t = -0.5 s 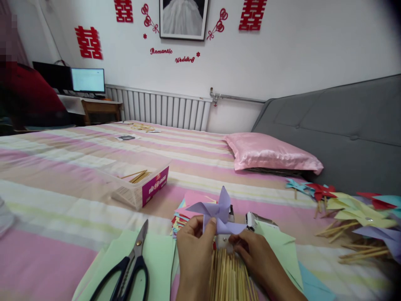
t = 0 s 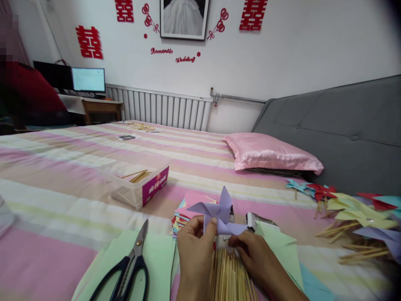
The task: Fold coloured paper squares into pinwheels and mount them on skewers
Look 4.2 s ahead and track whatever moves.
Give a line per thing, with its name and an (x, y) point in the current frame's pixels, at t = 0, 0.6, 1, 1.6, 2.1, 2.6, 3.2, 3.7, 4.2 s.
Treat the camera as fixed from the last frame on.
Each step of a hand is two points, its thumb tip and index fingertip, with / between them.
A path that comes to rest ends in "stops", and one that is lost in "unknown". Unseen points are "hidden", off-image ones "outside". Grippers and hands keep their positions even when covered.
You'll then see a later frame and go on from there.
purple paper pinwheel: (217, 217) (218, 216) (219, 217) (222, 219) (234, 221) (234, 221) (235, 220) (237, 222) (240, 225)
silver thumbtack: hidden hidden hidden (260, 224) (249, 229) (238, 234) stops
left hand: (218, 218)/(217, 225) (218, 219)/(218, 225) (219, 219)/(218, 227) (223, 221)/(223, 228) (239, 228)/(238, 235) (240, 229)/(239, 238) (238, 229)/(237, 241) stops
right hand: (241, 247)/(231, 248) (239, 247)/(233, 248) (239, 248)/(231, 252) (259, 222)/(259, 222) (241, 235)/(240, 241) (241, 233)/(243, 243) (241, 232)/(242, 240) (240, 231)/(236, 215) (240, 232)/(232, 221)

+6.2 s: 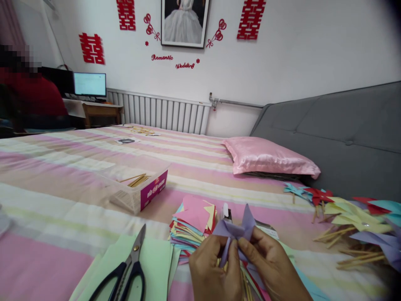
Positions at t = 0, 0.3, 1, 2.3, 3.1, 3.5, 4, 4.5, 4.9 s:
purple paper pinwheel: (235, 231) (235, 231) (242, 233) (244, 232) (242, 237) (240, 237) (254, 228) (253, 229) (265, 240)
left hand: (231, 241)/(235, 256) (232, 241)/(236, 257) (239, 244)/(243, 257) (228, 238)/(233, 225) (220, 245)/(237, 230) (225, 241)/(230, 220) (206, 258)/(207, 265) (198, 300)/outside (205, 267)/(208, 288)
right hand: (236, 236)/(229, 227) (238, 238)/(228, 227) (243, 238)/(234, 232) (244, 232)/(241, 230) (240, 239)/(234, 235) (240, 238)/(237, 239) (256, 228)/(251, 226) (255, 230)/(249, 227) (266, 236)/(261, 231)

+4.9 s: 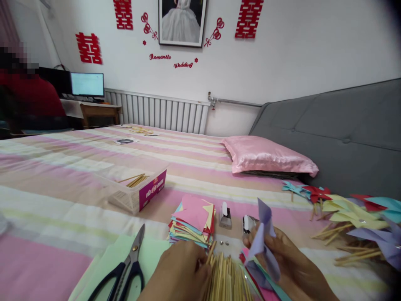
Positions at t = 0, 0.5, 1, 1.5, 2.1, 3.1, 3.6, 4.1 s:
purple paper pinwheel: (263, 238) (261, 270) (264, 263) (275, 270) (285, 272) (291, 269) (285, 264) (270, 247)
wooden skewer: (210, 253) (236, 245) (249, 251) (255, 256) (260, 256) (265, 253) (266, 253) hidden
left hand: (203, 266)/(206, 286) (234, 247)/(247, 262) (245, 256)/(259, 261) (250, 263)/(270, 263) (260, 264)/(272, 266) (257, 254)/(268, 264) (252, 249)/(259, 261) (257, 250)/(262, 262)
right hand: (263, 234)/(258, 230) (276, 246)/(266, 257) (276, 250)/(270, 254) (280, 250)/(278, 259) (285, 244)/(281, 255) (281, 237)/(268, 231) (294, 241)/(287, 251) (277, 239)/(275, 232)

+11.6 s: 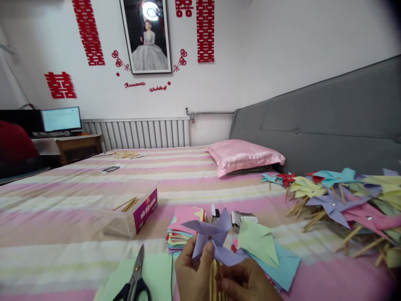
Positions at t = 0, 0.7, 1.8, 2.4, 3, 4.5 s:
purple paper pinwheel: (212, 237) (217, 236) (225, 224) (223, 220) (213, 216) (220, 210)
wooden skewer: (214, 274) (221, 273) (227, 255) (226, 249) (220, 248) (225, 240)
silver thumbtack: (210, 237) (216, 234) (225, 223) (223, 219) (213, 215) hidden
left hand: (211, 240)/(208, 237) (224, 245)/(217, 242) (226, 247)/(219, 235) (230, 249)/(236, 254) (224, 246)/(227, 246) (232, 250)/(233, 249)
right hand: (217, 285)/(212, 288) (218, 291)/(218, 299) (223, 271)/(216, 270) (224, 268)/(220, 268) (223, 274)/(225, 271) (229, 267)/(223, 273)

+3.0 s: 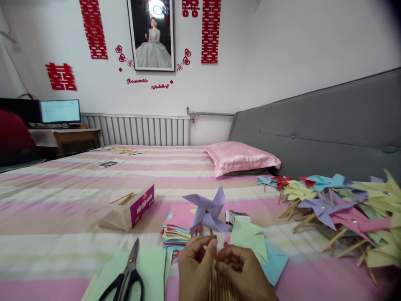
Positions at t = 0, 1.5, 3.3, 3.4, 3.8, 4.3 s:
purple paper pinwheel: (207, 212) (214, 206) hidden (345, 168) (341, 175) (341, 175)
wooden skewer: (213, 242) (218, 235) hidden (338, 189) hidden hidden
right hand: (214, 267)/(216, 265) (220, 260)/(214, 266) unknown

